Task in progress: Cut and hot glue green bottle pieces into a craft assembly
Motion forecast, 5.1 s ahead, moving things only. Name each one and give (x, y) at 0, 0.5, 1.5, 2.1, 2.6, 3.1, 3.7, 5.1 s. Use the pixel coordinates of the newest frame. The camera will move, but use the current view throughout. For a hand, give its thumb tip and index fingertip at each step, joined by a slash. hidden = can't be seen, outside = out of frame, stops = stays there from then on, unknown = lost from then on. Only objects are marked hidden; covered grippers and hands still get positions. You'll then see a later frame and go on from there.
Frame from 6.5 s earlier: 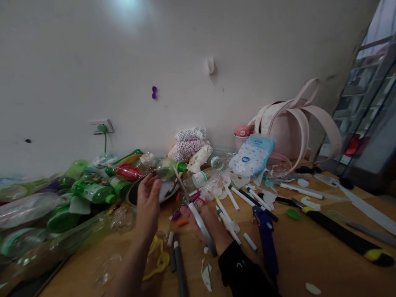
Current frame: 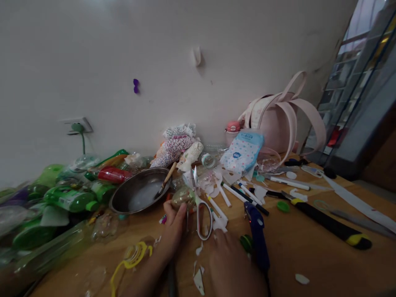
translucent pale green bottle piece: (183, 199) (179, 212) (195, 219) (212, 241) (213, 243) stops
dark green bottle neck: (246, 243) (236, 241) (214, 238) (207, 234) (211, 236) (210, 239) (209, 242) (211, 241)
left hand: (185, 202)/(179, 205) (178, 216)/(175, 212) (187, 206)/(197, 200) (196, 225)/(216, 217) (225, 262)/(221, 222) (224, 267)/(219, 224) (221, 268)/(218, 227) (223, 267)/(211, 211)
right hand: (215, 251)/(203, 245) (240, 254)/(229, 253) (212, 233)/(212, 228) (210, 238)/(211, 225) (214, 251)/(208, 232) unknown

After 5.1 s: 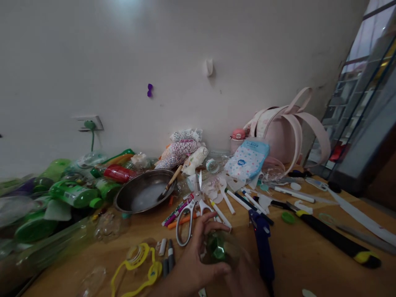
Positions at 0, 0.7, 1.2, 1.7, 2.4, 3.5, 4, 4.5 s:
translucent pale green bottle piece: (220, 250) (203, 223) (207, 227) (217, 241) (216, 245) (218, 238) (206, 223) (205, 223)
dark green bottle neck: (217, 247) (223, 240) (224, 236) (219, 238) (212, 242) (214, 234) (215, 242) (220, 247)
left hand: (231, 273)/(217, 217) (195, 208)/(209, 212) (202, 218)/(209, 216) (228, 263)/(223, 225) (233, 271)/(223, 227) (225, 255)/(219, 224) (197, 210)/(205, 207) (197, 209)/(208, 210)
right hand: (219, 261)/(216, 241) (227, 239)/(222, 232) (225, 238)/(223, 228) unknown

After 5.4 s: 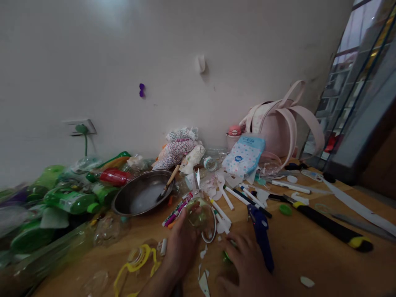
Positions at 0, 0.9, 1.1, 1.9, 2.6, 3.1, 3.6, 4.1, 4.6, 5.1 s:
translucent pale green bottle piece: (199, 214) (201, 211) (203, 212) (202, 212) (202, 212) (204, 216) (206, 223) stops
dark green bottle neck: (229, 252) (243, 248) hidden hidden hidden hidden hidden hidden hidden hidden
blue hot glue gun: (260, 230) (266, 235) (236, 243) (235, 243) (232, 242) (232, 243) (238, 244) (232, 242) (232, 240) (235, 240)
left hand: (189, 206)/(198, 204) (198, 215)/(200, 202) (197, 212)/(201, 206) unknown
right hand: (227, 277)/(219, 255) (250, 242)/(247, 237) (223, 251)/(225, 238) (224, 249)/(224, 247) (223, 248)/(223, 245) (224, 249)/(223, 247) (226, 249)/(222, 252) (222, 250)/(226, 245) (225, 246)/(226, 241) unknown

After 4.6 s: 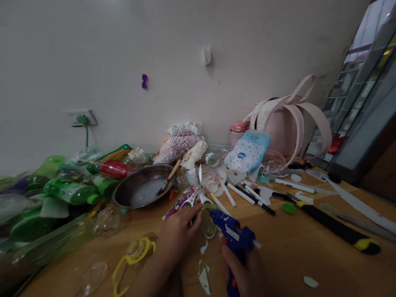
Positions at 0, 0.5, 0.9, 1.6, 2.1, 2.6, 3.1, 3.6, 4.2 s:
blue hot glue gun: (235, 237) (238, 236) (241, 236) (244, 234) (242, 235) (239, 233) (241, 235) (245, 233) (238, 237)
left hand: (200, 213)/(207, 208) (197, 212)/(204, 207) (194, 211)/(201, 208) (194, 211)/(198, 209) (194, 211)/(198, 209) (194, 210)/(195, 215) (194, 210)/(196, 213) (193, 210)/(197, 207) (193, 209)/(198, 203)

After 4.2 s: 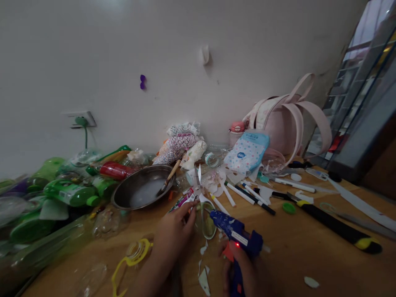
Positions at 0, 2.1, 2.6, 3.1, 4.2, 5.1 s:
blue hot glue gun: (238, 238) hidden (232, 240) (231, 240) stops
left hand: (193, 210)/(198, 204) (199, 215)/(205, 211) (198, 214)/(205, 209) (198, 214)/(204, 206) (194, 214)/(201, 206) (199, 212)/(202, 210)

